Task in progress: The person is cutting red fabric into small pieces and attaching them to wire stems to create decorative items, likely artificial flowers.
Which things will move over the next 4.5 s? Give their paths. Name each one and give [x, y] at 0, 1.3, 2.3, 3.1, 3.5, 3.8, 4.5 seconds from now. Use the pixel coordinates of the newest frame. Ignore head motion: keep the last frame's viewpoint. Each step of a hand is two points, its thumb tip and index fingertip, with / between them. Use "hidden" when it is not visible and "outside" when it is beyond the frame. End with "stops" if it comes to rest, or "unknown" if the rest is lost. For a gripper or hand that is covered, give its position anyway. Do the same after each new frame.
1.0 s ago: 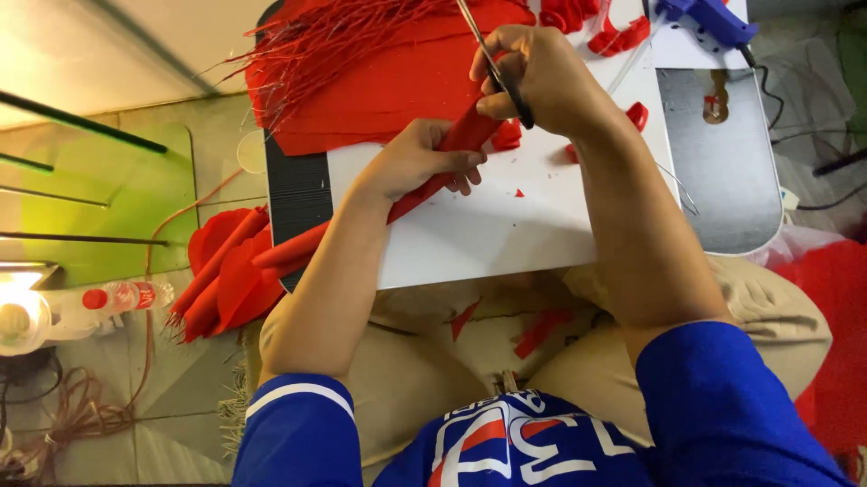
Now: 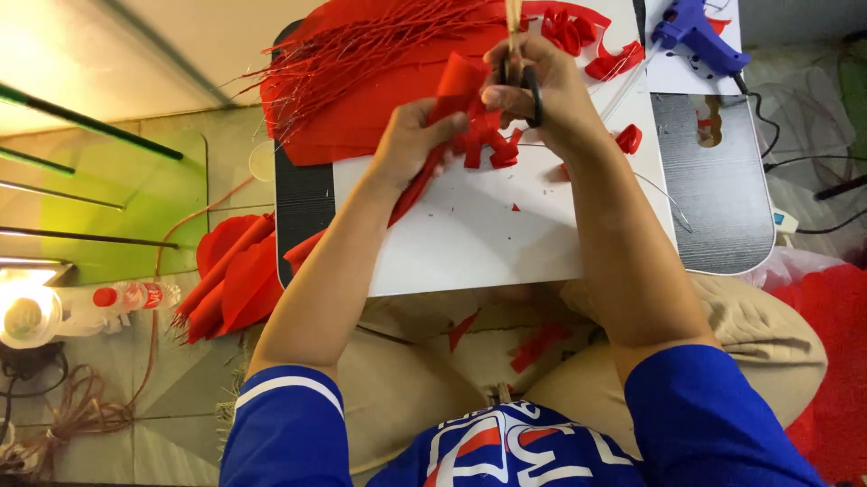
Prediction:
black-handled scissors: [515, 62] [464, 96] [488, 80] [478, 105] [498, 75] [498, 69] [509, 105]
long folded red fabric strip: [410, 193] [419, 131] [383, 186] [399, 204] [406, 198] [409, 196] [404, 187]
left hand: [464, 120]/[464, 126] outside/[402, 6] [455, 143]/[453, 150] [445, 116]/[433, 128] [463, 131]/[460, 139] [463, 115]/[468, 125] [449, 99]/[453, 105]
right hand: [487, 98]/[494, 62] [433, 136]/[448, 106] [466, 117]/[473, 90] [448, 120]/[469, 99] [464, 109]/[482, 74] [467, 102]/[481, 69] [508, 160]/[509, 118]

